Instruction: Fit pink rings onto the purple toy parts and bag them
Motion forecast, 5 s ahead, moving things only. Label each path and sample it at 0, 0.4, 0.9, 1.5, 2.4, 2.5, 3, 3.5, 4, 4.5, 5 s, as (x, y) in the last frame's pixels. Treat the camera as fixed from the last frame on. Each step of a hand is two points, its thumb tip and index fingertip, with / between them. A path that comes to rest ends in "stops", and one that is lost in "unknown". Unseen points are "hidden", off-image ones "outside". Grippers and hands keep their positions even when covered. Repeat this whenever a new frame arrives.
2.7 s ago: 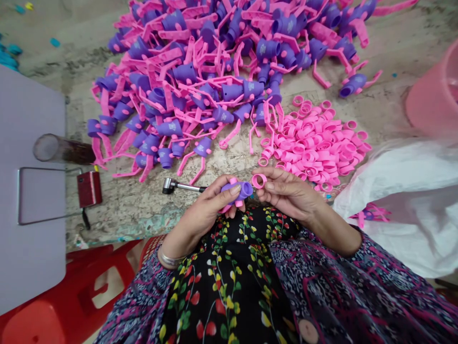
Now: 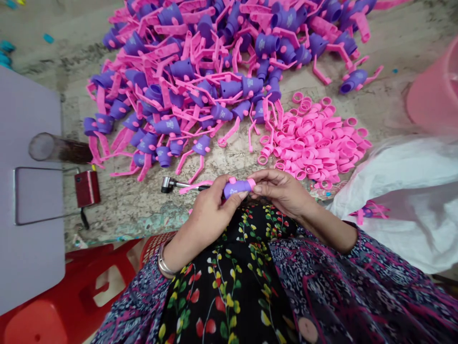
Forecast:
purple toy part with pink legs: (235, 189) (231, 186) (231, 190) (233, 193) (233, 198) (234, 199) (233, 194) (234, 194) (236, 201) (236, 196) (234, 194)
pink ring: (251, 183) (245, 180) (249, 185) (251, 193) (251, 199) (251, 199) (251, 196) (253, 195) (254, 204) (255, 199) (253, 195)
left hand: (244, 193)/(237, 186) (240, 189)/(231, 181) (237, 192)/(238, 184) (239, 196)/(241, 188) (243, 199)/(243, 195) (243, 199)/(243, 195) (243, 196)/(243, 192) (243, 197)/(244, 194) (246, 203)/(245, 201) (247, 200)/(246, 197) (244, 198)/(242, 191)
right hand: (253, 190)/(252, 179) (246, 186)/(245, 177) (244, 196)/(243, 182) (244, 205)/(243, 190) (246, 210)/(241, 199) (246, 210)/(242, 199) (247, 207)/(241, 193) (246, 208)/(251, 199) (246, 217)/(258, 212) (255, 208)/(251, 197) (268, 176)/(253, 183)

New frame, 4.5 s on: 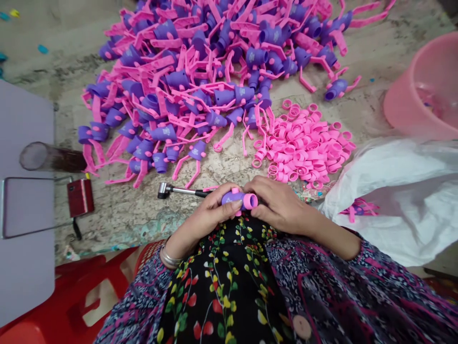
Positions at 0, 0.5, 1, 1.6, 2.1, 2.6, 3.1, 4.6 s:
purple toy part with pink legs: (233, 199) (230, 197) (231, 195) (241, 198) (244, 199) (238, 197) (239, 198) (251, 206)
left hand: (243, 202)/(242, 199) (240, 199)/(238, 193) (241, 201)/(235, 191) (239, 196)/(243, 195) (242, 192)/(242, 199) (233, 182)/(238, 195) (235, 184)/(239, 197) (248, 190)/(245, 194)
right hand: (250, 208)/(246, 199) (261, 178)/(248, 185) (250, 202)/(252, 194) (248, 185)/(239, 170) (248, 187)/(237, 175) (276, 154)/(242, 167) (265, 158)/(239, 174) (250, 170)/(241, 173)

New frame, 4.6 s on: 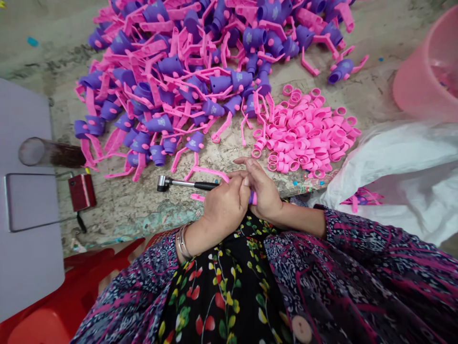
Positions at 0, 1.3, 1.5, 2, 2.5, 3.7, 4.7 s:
purple toy part with pink legs: (250, 197) (227, 178) (224, 174) (224, 182) (223, 183) (221, 182) (240, 195)
pink ring: (255, 198) (239, 177) (243, 173) (236, 183) (235, 181) (231, 178) (251, 196)
left hand: (246, 180)/(244, 185) (221, 170)/(225, 158) (210, 179)/(213, 166) (211, 166)/(225, 189) (215, 168)/(229, 197) (213, 167)/(229, 195) (233, 177)/(233, 203)
right hand: (248, 159)/(239, 163) (228, 186)/(227, 173) (232, 180)/(233, 169) (225, 193)/(223, 180) (224, 191)/(223, 179) (227, 189)/(220, 172) (245, 147)/(214, 171)

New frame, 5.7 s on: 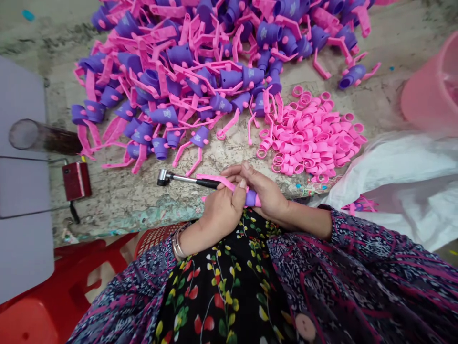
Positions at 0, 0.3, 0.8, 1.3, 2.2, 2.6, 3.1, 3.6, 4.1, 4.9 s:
purple toy part with pink legs: (248, 198) (248, 199) (235, 189) (163, 194) (128, 188) (131, 181) (133, 179) (168, 177) (211, 178) (351, 151)
pink ring: (258, 200) (256, 201) (246, 189) (165, 187) (124, 179) (127, 174) (131, 168) (172, 168) (224, 170) (370, 159)
small hammer with black handle: (190, 180) (190, 180) (190, 180) (204, 184) (176, 158) (178, 170) (213, 151) (234, 175) (228, 181) (228, 181)
left hand: (242, 182)/(245, 188) (242, 182)/(245, 188) (228, 169)/(232, 195) (142, 178)/(182, 193) (108, 183)/(140, 188) (108, 176)/(139, 184) (114, 173)/(139, 181) (155, 167)/(182, 176) (197, 164)/(223, 167) (268, 199)/(273, 185)
right hand: (244, 160)/(224, 176) (242, 163)/(224, 170) (248, 148)/(223, 164) (225, 191)/(228, 185) (209, 183)/(196, 165) (217, 177)/(203, 157) (233, 175)/(226, 161) (254, 186)/(247, 174) (229, 195)/(222, 165) (342, 160)/(330, 161)

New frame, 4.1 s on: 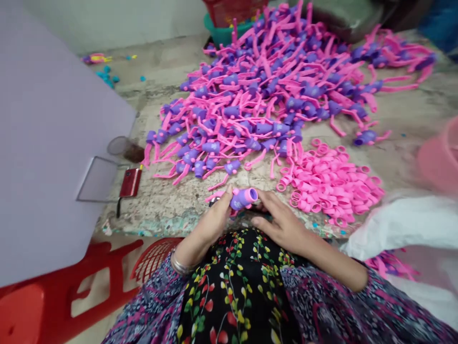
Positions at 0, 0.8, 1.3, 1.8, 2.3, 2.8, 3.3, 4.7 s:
purple toy part with pink legs: (240, 200) (365, 199) hidden hidden hidden hidden hidden hidden
pink ring: (252, 195) (384, 209) hidden hidden hidden hidden hidden hidden
purple toy part with pink legs: (296, 135) (296, 135) (296, 135) (296, 135) (296, 135) (296, 133) (304, 133) (243, 177)
left hand: (233, 187)/(250, 193) (287, 228)/(292, 217) (263, 208)/(263, 195) (257, 211)/(259, 203) (257, 210)/(258, 198) (257, 209)/(258, 198) stops
right hand: (253, 217)/(250, 191) (356, 205)/(346, 204) unknown

